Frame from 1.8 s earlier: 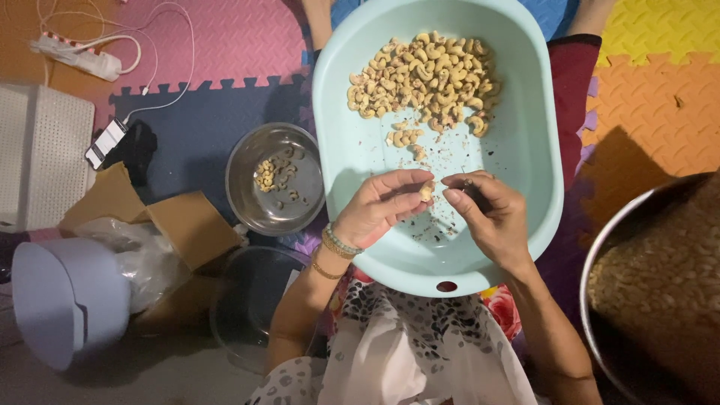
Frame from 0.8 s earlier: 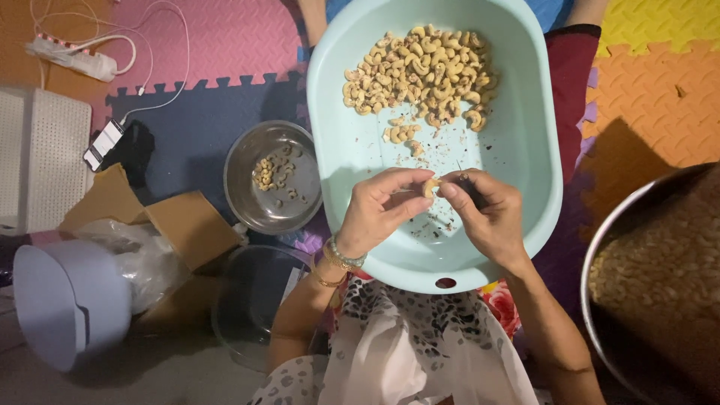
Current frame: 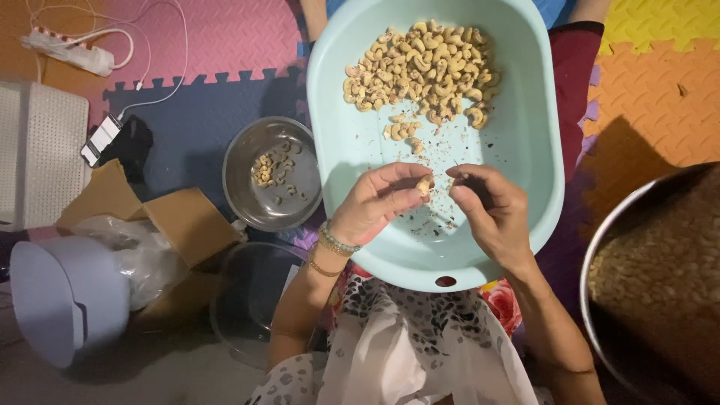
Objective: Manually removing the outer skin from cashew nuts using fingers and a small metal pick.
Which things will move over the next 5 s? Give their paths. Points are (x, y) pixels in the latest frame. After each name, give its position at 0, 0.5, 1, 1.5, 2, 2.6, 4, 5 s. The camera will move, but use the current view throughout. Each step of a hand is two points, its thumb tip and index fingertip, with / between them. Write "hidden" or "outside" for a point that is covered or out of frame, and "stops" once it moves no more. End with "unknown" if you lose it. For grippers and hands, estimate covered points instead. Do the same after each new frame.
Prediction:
small metal pick with black handle: (470, 185) (471, 186) (478, 195) (478, 200) (478, 197) (482, 199) (515, 190) (490, 174)
cashew nut: (424, 186) (434, 188) (437, 192) (437, 203) (432, 198) (433, 195) hidden hidden
left hand: (415, 194)/(426, 174) (430, 200)/(429, 172) (430, 202)/(434, 182) (429, 212)/(433, 189) (427, 209)/(429, 185) (427, 204)/(429, 185) (350, 139)/(350, 130) (432, 174)/(441, 153)
right hand: (452, 189)/(448, 175) (447, 189)/(446, 184) (451, 196)/(452, 191) (450, 203)/(453, 196) (444, 207)/(448, 196) (442, 200)/(448, 187) (498, 166)/(493, 163) (457, 176)/(459, 162)

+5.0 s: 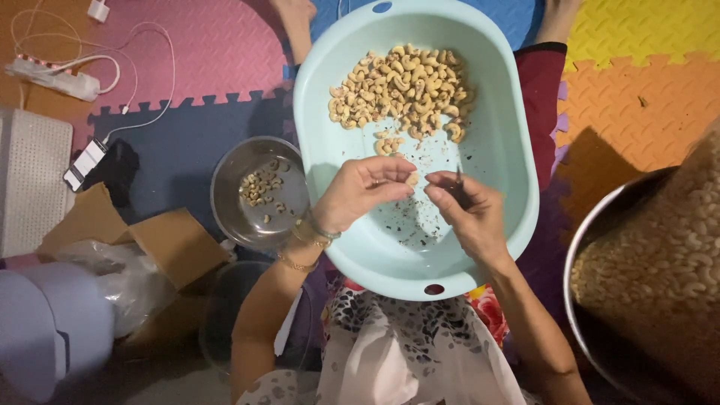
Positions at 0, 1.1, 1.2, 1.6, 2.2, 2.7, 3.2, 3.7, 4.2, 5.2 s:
small metal pick with black handle: (460, 189) (446, 192) (445, 192) (443, 192) (460, 188) (459, 191) (423, 195) (415, 198) (438, 214) (441, 196)
cashew nut: (412, 179) (415, 185) (414, 185) (414, 184) (420, 187) (413, 187) (401, 186) (400, 187) (398, 184) (404, 195)
left hand: (406, 191)/(413, 171) (411, 188)/(413, 183) (410, 188)/(411, 183) (412, 187)/(412, 184) (413, 191)/(416, 184) (404, 192)/(406, 185) (394, 192)/(394, 184) (392, 193)/(391, 186) (391, 192)/(389, 186) (396, 201)/(396, 193)
right hand: (430, 192)/(431, 179) (419, 191)/(417, 181) (422, 190)/(418, 181) (423, 189)/(418, 181) (429, 188)/(431, 191) (428, 190)/(430, 180) (430, 199)/(417, 186) (412, 202)/(405, 197) (412, 200)/(408, 192) (414, 196)/(413, 195)

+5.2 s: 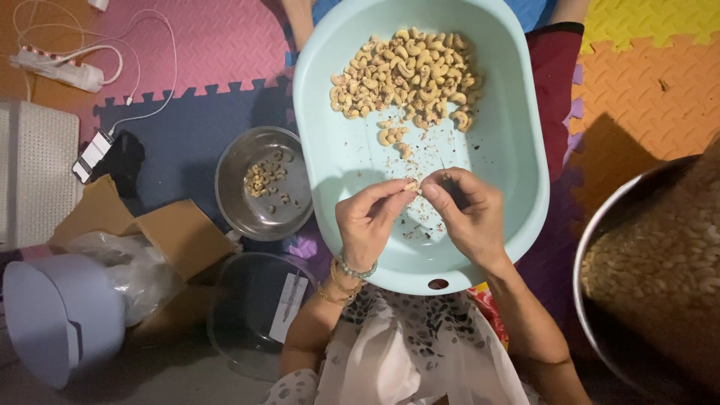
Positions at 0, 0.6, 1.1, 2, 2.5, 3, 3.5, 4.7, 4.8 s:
small metal pick with black handle: (452, 187) (451, 187) (447, 193) (457, 209) (446, 194) (445, 198) (436, 222) (459, 217) (460, 215)
cashew nut: (413, 187) (417, 191) (415, 195) (403, 189) (411, 200) (411, 204) (396, 199) (401, 187) (401, 187)
left hand: (405, 193)/(404, 184) (407, 198)/(409, 188) (410, 206)/(409, 188) (402, 201)/(394, 190) (403, 206)/(406, 191) (408, 216)/(409, 191) (394, 213)/(392, 187) (395, 202)/(390, 183) (396, 201)/(389, 182)
right hand: (423, 188)/(422, 186) (426, 189)/(425, 187) (428, 193)/(423, 181) (420, 196)/(417, 187) (417, 196)/(417, 184) (416, 201)/(419, 192) (415, 220)/(406, 216) (420, 202)/(418, 195) (421, 201)/(420, 195)

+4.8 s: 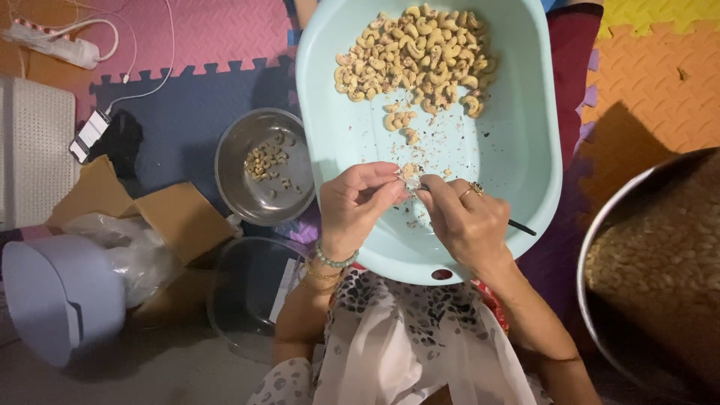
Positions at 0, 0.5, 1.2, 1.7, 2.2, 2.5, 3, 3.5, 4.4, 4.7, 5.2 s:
small metal pick with black handle: (468, 205) (453, 188) (443, 187) (449, 201) (461, 187) (447, 199) (449, 199) (450, 200) (466, 185) (454, 197) (451, 198)
left hand: (402, 188)/(395, 168) (404, 197)/(400, 177) (406, 184)/(393, 166) (406, 178)/(391, 167) (404, 184)/(383, 181) (397, 177)/(382, 174) (400, 181)/(388, 176) (399, 185)/(391, 170) (397, 193)/(374, 183) (398, 187)/(389, 175) (399, 184)/(381, 178)
right hand: (428, 189)/(427, 182) (426, 181)/(425, 169) (429, 187)/(423, 175) (421, 188)/(413, 182) (429, 168)/(422, 163) (417, 183)/(410, 179) (419, 185)/(411, 180) (419, 188)/(411, 184) (433, 171)/(425, 165) (420, 185)/(414, 182) (420, 186)/(413, 182)

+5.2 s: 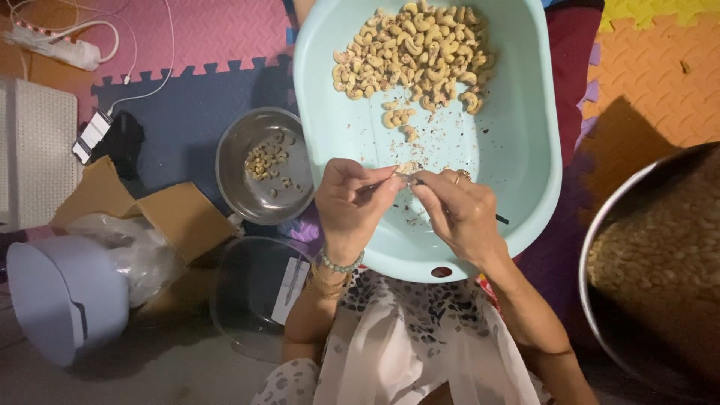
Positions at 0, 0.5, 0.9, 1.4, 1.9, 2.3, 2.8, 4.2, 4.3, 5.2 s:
small metal pick with black handle: (450, 197) (460, 192) (452, 197) (489, 179) (509, 182) (505, 182) (508, 182) (613, 189) (615, 186) (544, 189)
cashew nut: (403, 170) (401, 176) (399, 174) (357, 177) hidden hidden hidden hidden hidden hidden
left hand: (398, 182)/(380, 177) (400, 187)/(375, 180) (398, 186)/(373, 178) (361, 186)/(355, 179) (287, 178)/(284, 175) (370, 129)/(372, 116) (244, 83)/(230, 71) (355, 91)/(354, 66) (365, 98)/(362, 77) (289, 147)/(278, 140)
right hand: (419, 185)/(412, 181) (425, 179)/(417, 171) (418, 183)/(413, 179) (475, 153)/(456, 158) (529, 154)/(500, 154) (523, 157)/(496, 155) (526, 157)/(502, 156) (670, 171)/(647, 165) (668, 168)/(645, 164) (578, 159)/(551, 157)

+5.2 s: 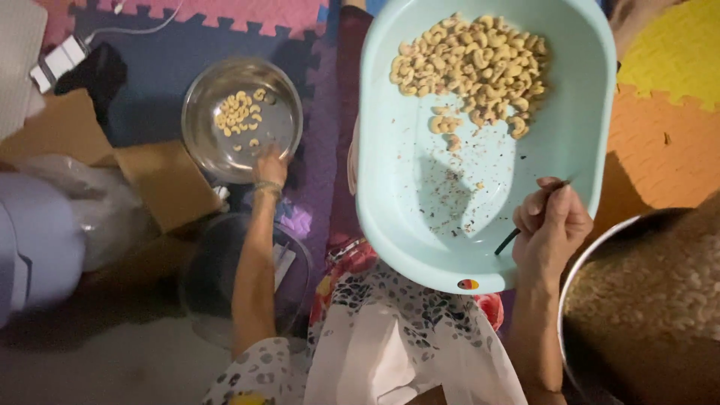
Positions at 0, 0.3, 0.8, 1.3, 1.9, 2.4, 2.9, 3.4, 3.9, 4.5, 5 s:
small metal pick with black handle: (534, 214) (527, 213) (525, 210) (515, 213) (509, 212) (485, 192) (487, 194) (489, 197) (473, 211) (478, 219) (476, 219)
cashew nut: hidden hidden hidden (446, 43) (440, 88) (452, 162) (456, 188) (450, 188) (440, 183) stops
left hand: (287, 149)/(277, 141) (314, 172)/(309, 167) (441, 34)/(447, 18) (436, 52)/(442, 47) (433, 94)/(443, 72) (435, 163)/(450, 147) (441, 183)/(457, 168) (439, 195)/(453, 176) (428, 190)/(443, 170) (429, 195)/(442, 173) (430, 199)/(443, 177)
right hand: (567, 189)/(542, 185) (557, 187)/(529, 182) (545, 187)/(518, 184) (531, 187)/(509, 188) (518, 182)/(498, 179) (474, 184)/(465, 171) (464, 190)/(468, 180) (476, 195)/(470, 180) (463, 209)/(451, 199) (457, 212)/(445, 202) (460, 214)/(446, 205)

